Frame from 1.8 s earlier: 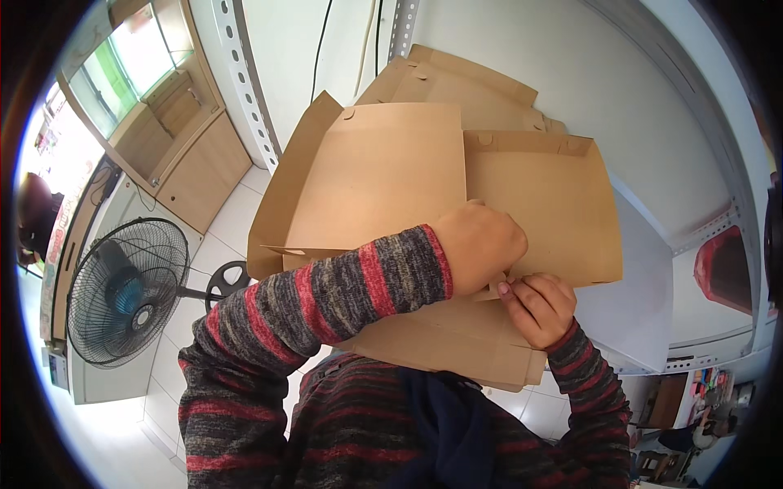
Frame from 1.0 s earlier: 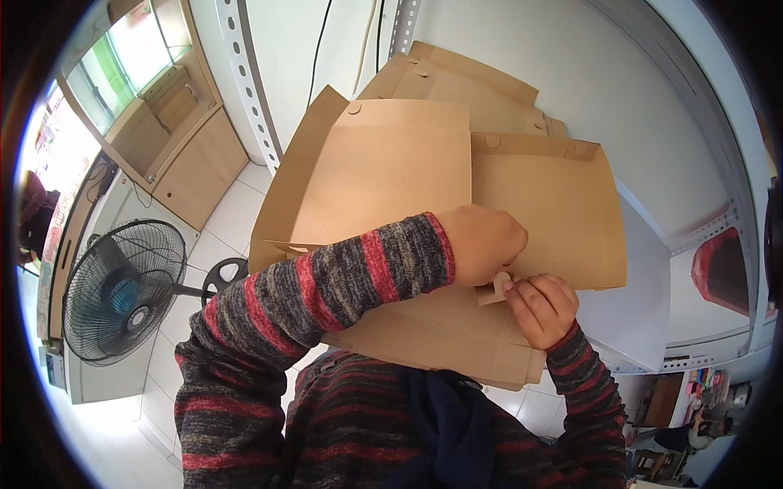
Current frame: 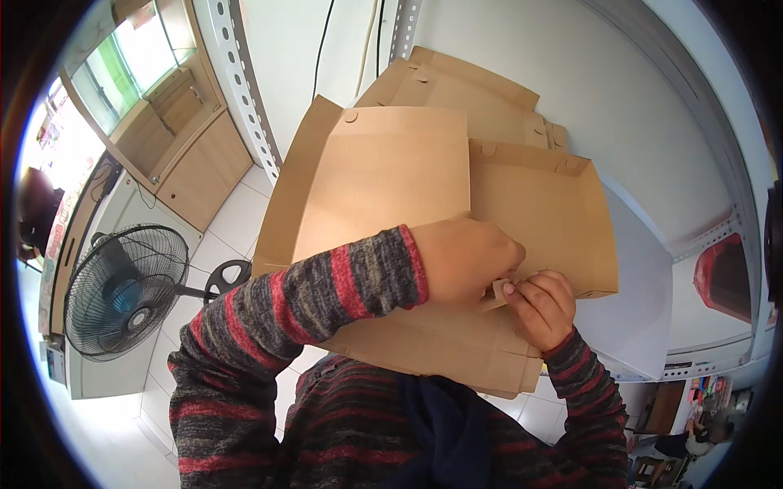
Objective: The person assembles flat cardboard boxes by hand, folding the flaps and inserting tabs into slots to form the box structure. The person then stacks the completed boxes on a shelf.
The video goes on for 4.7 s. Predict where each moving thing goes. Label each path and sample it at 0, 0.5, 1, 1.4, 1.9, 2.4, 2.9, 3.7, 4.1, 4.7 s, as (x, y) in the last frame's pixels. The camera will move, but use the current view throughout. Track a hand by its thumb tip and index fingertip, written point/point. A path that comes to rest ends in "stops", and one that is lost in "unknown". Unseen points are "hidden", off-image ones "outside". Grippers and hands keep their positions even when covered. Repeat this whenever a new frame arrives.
brown cardboard box with hinged lid: (456, 204) (451, 201) (451, 199) (452, 198) (450, 198) (454, 197) (454, 191) (480, 227) (453, 221) (439, 211)
left hand: (484, 281)/(489, 272) (477, 277)/(490, 274) (478, 290)/(486, 266) (479, 283)/(483, 264) (476, 277)/(480, 269) (484, 272)/(477, 269) (497, 290)/(493, 248) (338, 320)/(361, 300) (344, 328)/(355, 319) (347, 290)/(341, 266)
right hand: (511, 297)/(511, 288) (505, 293)/(507, 287) (504, 290)/(513, 275) (503, 293)/(513, 274) (508, 287)/(513, 284) (506, 282)/(509, 277) (501, 284)/(504, 277) (561, 287)/(563, 258) (445, 335)/(441, 327) (421, 327)/(417, 321)

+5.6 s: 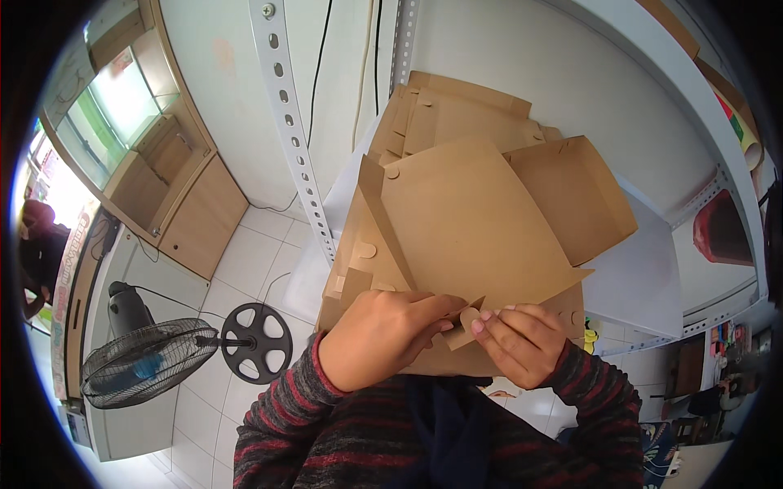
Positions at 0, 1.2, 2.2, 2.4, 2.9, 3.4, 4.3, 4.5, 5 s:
brown cardboard box with hinged lid: (502, 226) (500, 223) (505, 216) (505, 216) (522, 221) (520, 223) (534, 220) (536, 207) (486, 202)
left hand: (442, 328)/(457, 306) (448, 324)/(451, 315) (398, 279)/(392, 228) (379, 209)/(359, 164) (379, 223)/(379, 179) (462, 361)/(485, 327) (507, 232)/(503, 226) (538, 248)/(529, 239) (526, 246)/(512, 243)
right hand: (493, 335)/(484, 322) (475, 319)/(481, 310) (591, 261)/(601, 233) (608, 261)/(605, 232) (585, 256)/(597, 242) (579, 173)/(574, 146) (634, 280)/(627, 270) (651, 245)/(634, 238) (601, 190)/(579, 191)

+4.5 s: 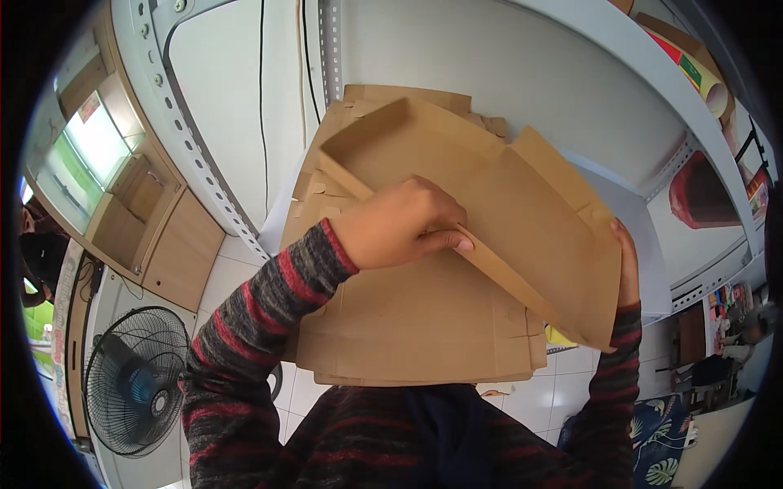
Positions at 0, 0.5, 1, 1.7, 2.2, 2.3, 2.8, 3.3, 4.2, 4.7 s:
brown cardboard box with hinged lid: (477, 202) (424, 204) (420, 213) (418, 213) (411, 210) (410, 208) stops
left hand: (464, 246)/(457, 238) (454, 245)/(440, 244) (470, 289)/(472, 279) (501, 292)/(501, 289) (546, 270)/(537, 263) (541, 270)/(531, 263) (537, 269)/(518, 268) (531, 258)/(527, 258) (529, 261)/(528, 259) (538, 267)/(543, 263)
right hand: (614, 222)/(594, 218) (551, 173)/(529, 178) (571, 306)/(572, 288) (568, 277)/(578, 273) (562, 271)/(565, 261) (561, 267)/(567, 256) (545, 280)/(555, 276) (540, 284)/(546, 285) stops

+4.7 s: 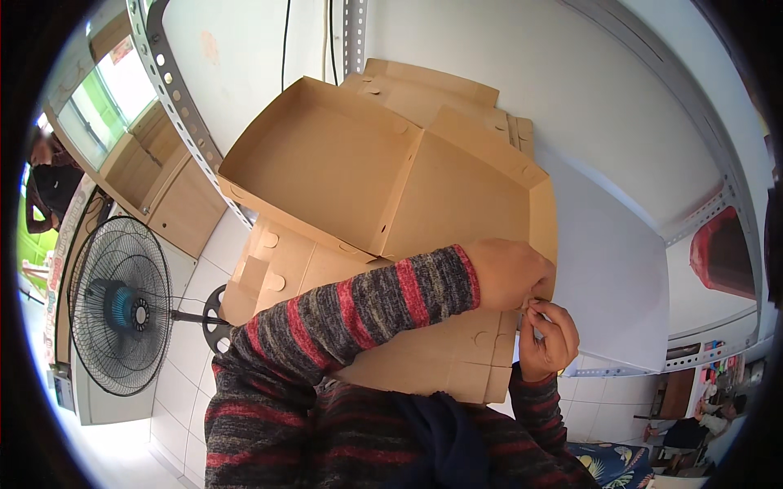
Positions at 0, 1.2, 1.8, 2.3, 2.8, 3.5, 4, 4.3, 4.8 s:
brown cardboard box with hinged lid: (399, 193) (399, 196) (399, 193) (399, 193) (395, 193) (420, 165) (412, 208) (429, 202) (431, 187)
left hand: (525, 290)/(532, 289) (518, 297)/(514, 291) (515, 295)/(512, 291) (520, 293)/(509, 284) (513, 274)/(520, 242) (335, 273)/(351, 247) (348, 143)/(326, 120) (381, 109)/(345, 139) (354, 136)/(360, 142)
right hand: (528, 307)/(534, 317) (530, 304)/(538, 301) (534, 301)/(538, 298) (524, 297)/(533, 297) (526, 296)/(535, 279) (563, 193)/(576, 183) (553, 165)/(552, 162) (518, 161)/(517, 187) (526, 174)/(525, 172)

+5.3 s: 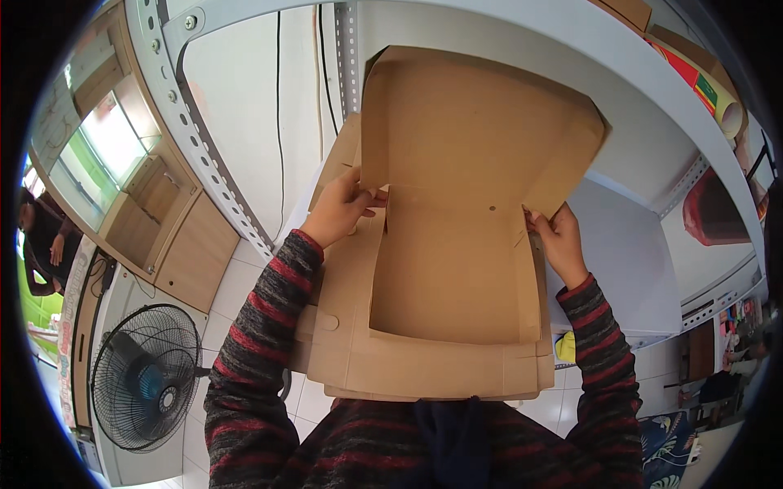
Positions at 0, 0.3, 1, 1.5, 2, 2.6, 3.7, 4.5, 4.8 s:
brown cardboard box with hinged lid: (462, 208) (464, 257) (453, 270) (450, 261) (448, 255) (514, 293) outside outside outside
left hand: (368, 192)/(380, 170) (368, 210)/(373, 192) (373, 351)/(387, 302) (387, 348)/(388, 294) (387, 330)/(377, 279) (392, 394)/(395, 315) (326, 340)/(333, 315) unknown
right hand: (534, 210)/(533, 196) (525, 232)/(528, 215) (522, 359)/(538, 311) (500, 361)/(514, 298) (507, 338)/(522, 295) (541, 371)/(567, 362) unknown

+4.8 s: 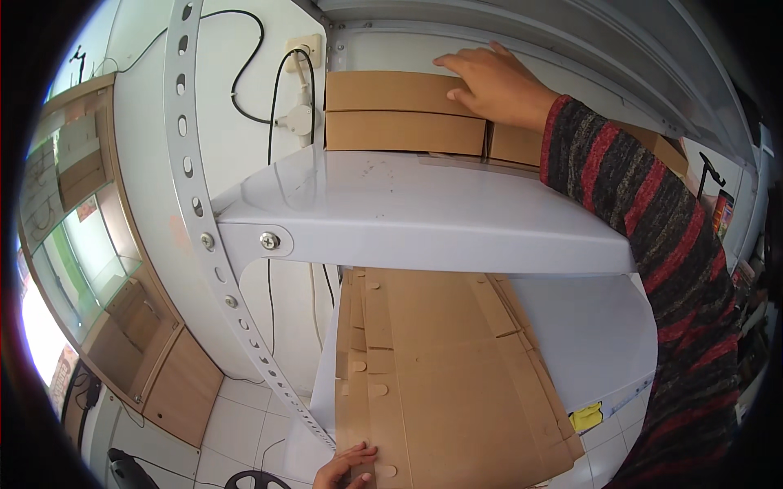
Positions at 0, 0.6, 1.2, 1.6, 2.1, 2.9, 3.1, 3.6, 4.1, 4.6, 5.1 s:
left hand: (368, 475)/(374, 460) (369, 476)/(374, 461) (368, 476)/(374, 461) (368, 475)/(374, 461) (367, 476)/(372, 462) (371, 478)/(379, 461) (366, 479)/(374, 461) (364, 480)/(357, 462) (354, 479)/(344, 457) (360, 476)/(350, 448) (401, 358)/(389, 326)
right hand: (464, 93)/(444, 64) (454, 95)/(441, 84) (449, 96)/(438, 87) (444, 80)/(425, 72) (446, 92)/(414, 80) (693, 315)/(702, 295) (546, 393)/(547, 364) (538, 420)/(547, 387) (535, 439)/(544, 406) (538, 425)/(548, 389) (506, 333)/(509, 310)

